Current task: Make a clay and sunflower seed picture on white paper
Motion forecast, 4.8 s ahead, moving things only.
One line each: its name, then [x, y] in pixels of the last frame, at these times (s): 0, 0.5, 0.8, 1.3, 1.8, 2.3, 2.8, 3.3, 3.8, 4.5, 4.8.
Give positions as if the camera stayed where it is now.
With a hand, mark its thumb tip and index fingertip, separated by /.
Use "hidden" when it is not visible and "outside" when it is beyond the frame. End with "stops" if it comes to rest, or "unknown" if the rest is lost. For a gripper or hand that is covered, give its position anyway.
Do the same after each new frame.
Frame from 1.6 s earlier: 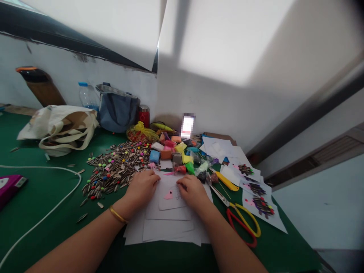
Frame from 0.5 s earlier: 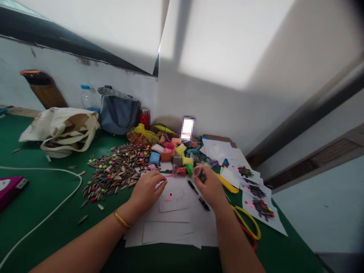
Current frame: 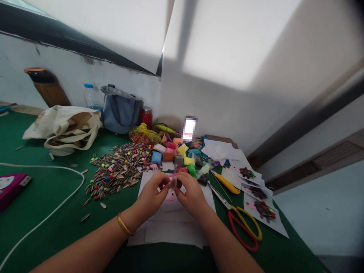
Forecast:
brown clay in clear plastic wrapper: [176, 184] [175, 187] [176, 187] [182, 183] [181, 182] [177, 186] [176, 190] [176, 187] [176, 190] [178, 194] [179, 194]
left hand: [169, 184]/[170, 185] [168, 185]/[169, 186] [168, 183]/[166, 186] [155, 172]/[158, 166] [155, 181]/[154, 181] [167, 186]/[169, 187] [170, 187]/[171, 186] [169, 183]/[168, 186] [173, 187]/[171, 192] stops
right hand: [177, 188]/[172, 181] [175, 189]/[171, 189] [175, 189]/[172, 189] [180, 186]/[179, 185] [179, 186]/[177, 183] [173, 191]/[172, 183] [173, 189]/[170, 189] [174, 188]/[171, 186] [172, 190]/[173, 192] stops

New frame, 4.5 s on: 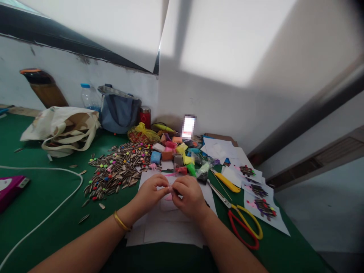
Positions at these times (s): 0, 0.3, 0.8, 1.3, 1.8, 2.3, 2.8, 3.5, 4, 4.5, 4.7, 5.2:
brown clay in clear plastic wrapper: [177, 193] [178, 193] [177, 192] [179, 192] [181, 187] [181, 186] [202, 182] [205, 187] stops
left hand: [172, 188]/[170, 190] [173, 188]/[170, 191] [172, 188]/[168, 190] [172, 188]/[169, 191] [169, 183]/[169, 184] [165, 176]/[167, 182] [164, 174]/[163, 185] [171, 183]/[166, 190] [173, 185]/[172, 191] stops
right hand: [173, 190]/[172, 192] [175, 191]/[174, 193] [173, 191]/[173, 192] [176, 191]/[175, 193] [174, 189]/[175, 186] [174, 189]/[175, 185] [204, 187]/[200, 182] [170, 191]/[168, 187] [173, 188]/[171, 187] stops

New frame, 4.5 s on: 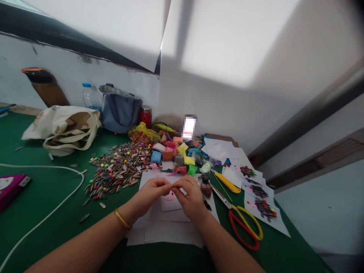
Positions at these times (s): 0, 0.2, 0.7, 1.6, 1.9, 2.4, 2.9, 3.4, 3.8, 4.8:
left hand: [174, 185]/[172, 193] [174, 184]/[171, 192] [175, 185]/[173, 190] [172, 182]/[170, 187] [170, 182]/[169, 187] [172, 183]/[170, 189] [171, 181]/[170, 187] [173, 184]/[171, 189] [172, 185]/[168, 189] [169, 180]/[171, 182]
right hand: [173, 188]/[172, 187] [173, 188]/[171, 186] [173, 188]/[171, 186] [173, 184]/[170, 185] [171, 184]/[169, 184] [173, 185]/[171, 188] [172, 185]/[171, 182] [172, 186]/[172, 189] [173, 187]/[172, 190] [175, 184]/[172, 178]

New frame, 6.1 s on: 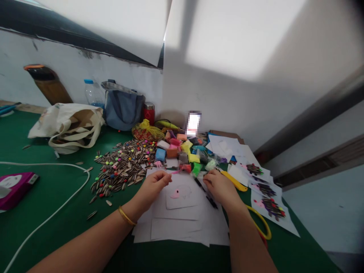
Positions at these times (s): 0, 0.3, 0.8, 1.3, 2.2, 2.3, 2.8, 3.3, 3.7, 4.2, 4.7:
right hand: [206, 179]/[203, 184] [209, 175]/[205, 176] [208, 175]/[203, 174] [207, 175]/[203, 170] [209, 175]/[205, 170] [210, 174]/[205, 167] [184, 185]/[178, 178] [182, 184]/[178, 180] [182, 183]/[180, 188] [179, 187]/[176, 187] [177, 188]/[176, 180]

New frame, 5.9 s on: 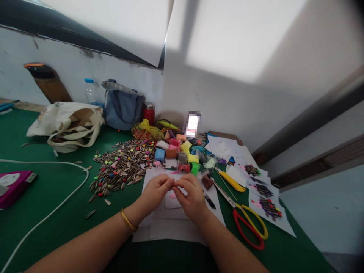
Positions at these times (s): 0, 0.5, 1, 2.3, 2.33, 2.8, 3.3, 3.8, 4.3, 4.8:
small white paper with sketch and pink clay: [172, 199] [172, 199] [172, 199] [172, 199] [172, 199] [172, 199] [172, 199] [172, 199] [181, 197] [181, 198]
left hand: [176, 179]/[173, 189] [176, 181]/[174, 187] [168, 187]/[169, 191] [169, 195]/[172, 196] [169, 195]/[172, 196] [171, 193]/[176, 191] [170, 192]/[177, 191] [168, 190]/[176, 187] [173, 209]/[183, 188] [175, 213]/[180, 190]
right hand: [175, 187]/[173, 185] [178, 186]/[174, 182] [173, 194]/[171, 195] [188, 185]/[183, 185] [188, 185]/[183, 185] [189, 185]/[183, 184] [188, 185]/[182, 185] [189, 184]/[183, 182] [219, 178]/[214, 178] [209, 185]/[205, 183]

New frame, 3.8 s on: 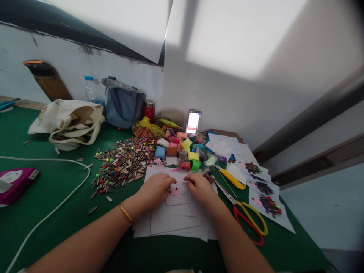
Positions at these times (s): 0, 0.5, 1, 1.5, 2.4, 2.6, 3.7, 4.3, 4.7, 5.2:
brown clay in clear plastic wrapper: [208, 177] [208, 177] [205, 172] stops
small white paper with sketch and pink clay: [179, 192] [182, 192] [182, 194] [183, 196] [180, 194] [180, 194] [178, 198] [179, 190] [181, 196] [174, 184]
pink plastic sculpting tool: [175, 171] [175, 171] [175, 171] [179, 172] [186, 175] [192, 183] [195, 183] [200, 185] [200, 181] [197, 180]
left hand: [169, 187]/[176, 184] [173, 205]/[184, 186] [175, 210]/[180, 187] [174, 197]/[173, 191] [167, 184]/[173, 178] [167, 184]/[171, 181] [168, 186]/[172, 178] [168, 187]/[172, 181] [168, 190]/[170, 188] [166, 180]/[163, 186]
right hand: [189, 182]/[183, 180] [219, 175]/[214, 176] [209, 182]/[206, 181] [171, 168]/[170, 169] [188, 173]/[188, 172] [192, 183]/[193, 182] [194, 183]/[191, 184] [196, 183]/[192, 183] [196, 180]/[192, 179] [194, 179]/[190, 176]

